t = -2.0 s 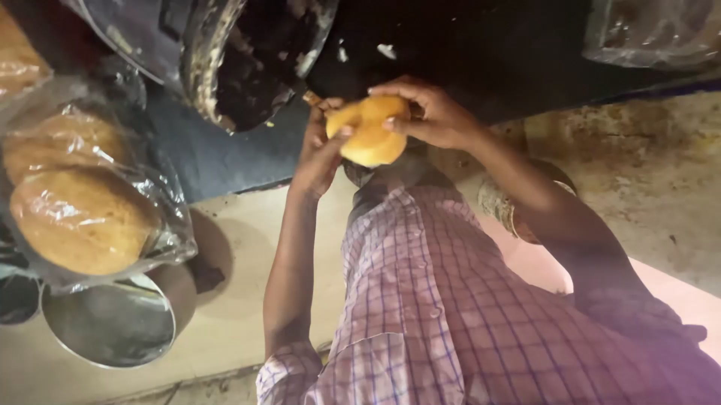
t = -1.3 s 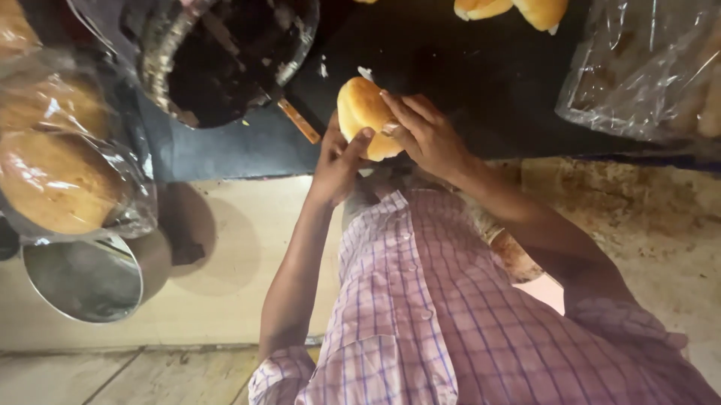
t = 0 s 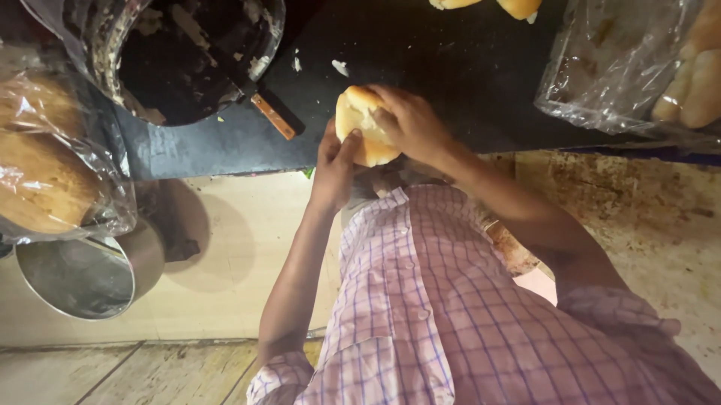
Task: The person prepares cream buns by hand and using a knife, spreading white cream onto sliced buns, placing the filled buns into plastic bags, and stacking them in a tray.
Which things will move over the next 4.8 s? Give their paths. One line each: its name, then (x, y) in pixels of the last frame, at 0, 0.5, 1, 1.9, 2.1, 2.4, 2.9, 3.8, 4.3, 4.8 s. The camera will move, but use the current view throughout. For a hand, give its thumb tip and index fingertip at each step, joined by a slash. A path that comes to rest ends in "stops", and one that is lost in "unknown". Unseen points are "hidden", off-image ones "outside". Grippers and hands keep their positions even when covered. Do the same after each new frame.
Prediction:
golden sliced bun: (366, 126) (366, 126) (355, 128) (316, 121) (316, 121) (316, 121) (316, 121) (316, 121) (288, 121) (283, 116)
long knife with wooden handle: (242, 84) (242, 84) (242, 84) (174, 110) (177, 97) hidden hidden (272, 148) (337, 184) (306, 165)
left hand: (355, 132)/(353, 111) (354, 134)/(347, 111) (339, 145)/(316, 122) (183, 217)/(174, 202) (151, 213)/(144, 197) (133, 208)/(131, 190) (164, 198)/(162, 179) (280, 167)/(271, 141) (282, 130)/(271, 96) (274, 123)/(254, 93)
right hand: (373, 109)/(367, 83) (375, 120)/(360, 83) (367, 124)/(343, 100) (190, 127)/(204, 126) (198, 109)/(205, 101) (191, 93)/(193, 87) (177, 98)/(187, 94) (320, 192)/(315, 173) (373, 236)/(373, 219) (344, 205)/(344, 183)

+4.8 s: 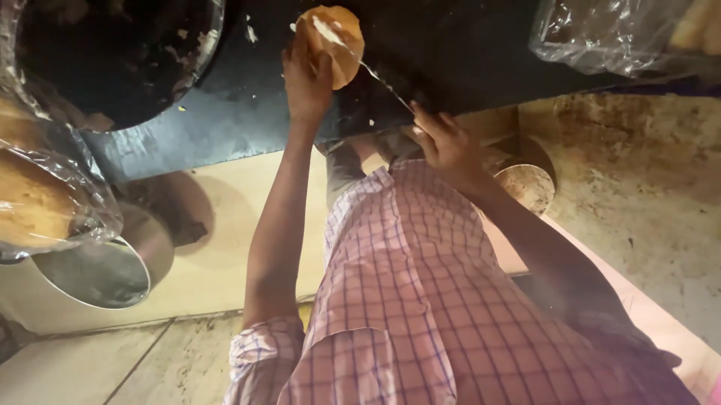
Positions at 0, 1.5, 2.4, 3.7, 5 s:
golden sliced bun: (332, 44) (278, 62) (320, 32) (322, 31) outside
long knife with wooden handle: (383, 84) hidden (397, 84) (447, 78) outside
left hand: (324, 54)/(300, 20) (219, 184)/(210, 167) (335, 72)/(317, 31) (336, 69)/(313, 31) outside
right hand: (418, 132)/(417, 106) (157, 56)/(159, 53) (449, 148)/(449, 125) (480, 148)/(481, 121) (474, 113)/(493, 81)

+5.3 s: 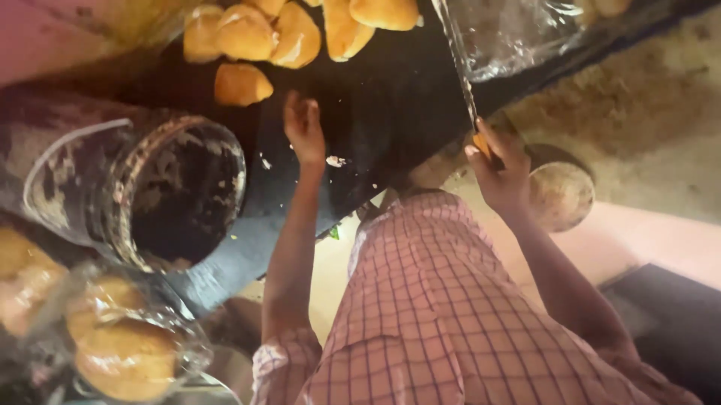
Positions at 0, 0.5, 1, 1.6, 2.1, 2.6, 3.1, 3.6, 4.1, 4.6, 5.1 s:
golden sliced bun: hidden hidden hidden hidden outside outside (330, 225) (300, 280) (310, 244) (330, 224) (328, 213)
long knife with wooden handle: (463, 77) (562, 97) (612, 76) (694, 23) outside outside (397, 155) (215, 250) stops
clear plastic bag: (530, 36) (530, 36) outside (534, 7) outside outside (505, 20) stops
left hand: (313, 105)/(294, 93) (408, 63)/(405, 37) outside outside outside outside (324, 231)/(317, 224) (285, 294)/(285, 279) (272, 248)/(292, 222) (319, 217)/(313, 192) (329, 218)/(314, 199)
right hand: (471, 150)/(480, 122) (511, 169)/(533, 138) (540, 157)/(564, 132) (622, 107)/(644, 77) (665, 115)/(678, 94) (651, 105)/(656, 91) (468, 160)/(443, 146) (285, 268)/(267, 244) (306, 238)/(306, 231) (339, 227)/(315, 183) (340, 203)/(323, 186)

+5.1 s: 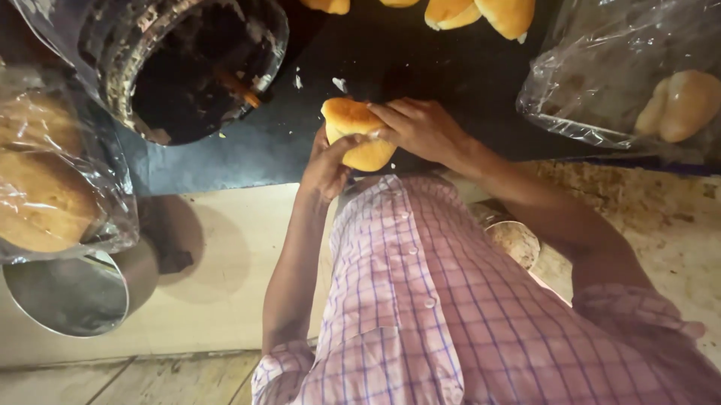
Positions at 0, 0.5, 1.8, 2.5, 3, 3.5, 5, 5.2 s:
golden sliced bun: (358, 134) (359, 135) (308, 163) (285, 138) (283, 124) (293, 114) stops
long knife with wooden handle: (229, 81) (229, 81) hidden hidden hidden hidden (349, 123) (349, 122)
left hand: (357, 139)/(352, 112) (356, 131)/(358, 114) (298, 161)/(292, 136) (303, 158)/(281, 113) (308, 149)/(278, 102) (304, 143)/(279, 101) stops
right hand: (377, 133)/(373, 105) (377, 132)/(368, 108) (201, 64)/(191, 50) (197, 69)/(202, 69) unknown

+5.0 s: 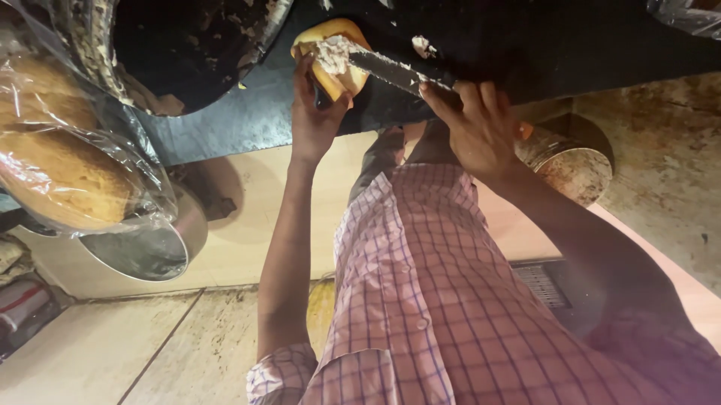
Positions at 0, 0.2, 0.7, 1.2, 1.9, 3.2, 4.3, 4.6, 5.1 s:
golden sliced bun: (333, 57) (333, 58) (338, 58) (339, 56) (309, 63) (293, 50) outside stops
long knife with wooden handle: (411, 79) (410, 77) (422, 111) (416, 102) (442, 89) outside outside outside outside
clear plastic bag: (687, 16) (687, 16) (687, 16) (687, 16) (687, 16) (687, 16) outside outside outside
left hand: (348, 96)/(309, 54) (345, 98)/(306, 55) (355, 95)/(305, 48) (348, 96)/(297, 58) (354, 89)/(290, 64) (303, 48)/(250, 30) outside outside outside
right hand: (458, 120)/(426, 90) (454, 111)/(417, 82) (467, 146)/(437, 116) (467, 137)/(439, 116) (487, 145)/(471, 121) (464, 95)/(481, 48) (505, 7)/outside (528, 8)/outside (605, 42)/(652, 30)

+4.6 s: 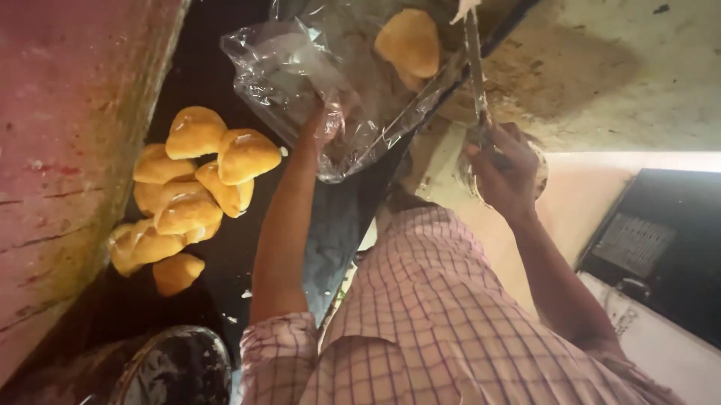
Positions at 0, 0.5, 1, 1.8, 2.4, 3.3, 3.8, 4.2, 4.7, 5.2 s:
golden sliced bun: (408, 42) (408, 42) (458, 27) (336, 201) (350, 391) (344, 328) (340, 316) (343, 307) (342, 305) (347, 309)
golden sliced bun: (411, 79) (411, 79) (464, 57) (359, 210) (318, 245) stops
long knife with wooden handle: (478, 79) (523, 21) (551, 1) (375, 134) (292, 374) (282, 371) stops
clear plastic bag: (338, 84) (369, 55) (387, 64) (387, 79) stops
left hand: (354, 93)/(355, 87) (424, 45)/(423, 36) (440, 20)/(433, 9) (343, 211)/(315, 217) outside (334, 355)/(302, 337) (339, 335)/(310, 320) (341, 326)/(317, 310) (341, 323)/(320, 305) (337, 344)/(318, 318)
right hand: (472, 154)/(482, 125) (515, 113)/(524, 87) (543, 94)/(545, 71) (423, 164)/(405, 139) (329, 353)/(304, 349) (345, 339)/(312, 330) (343, 317)/(310, 310) (336, 317)/(315, 303) (338, 315)/(309, 300) (337, 309)/(314, 309)

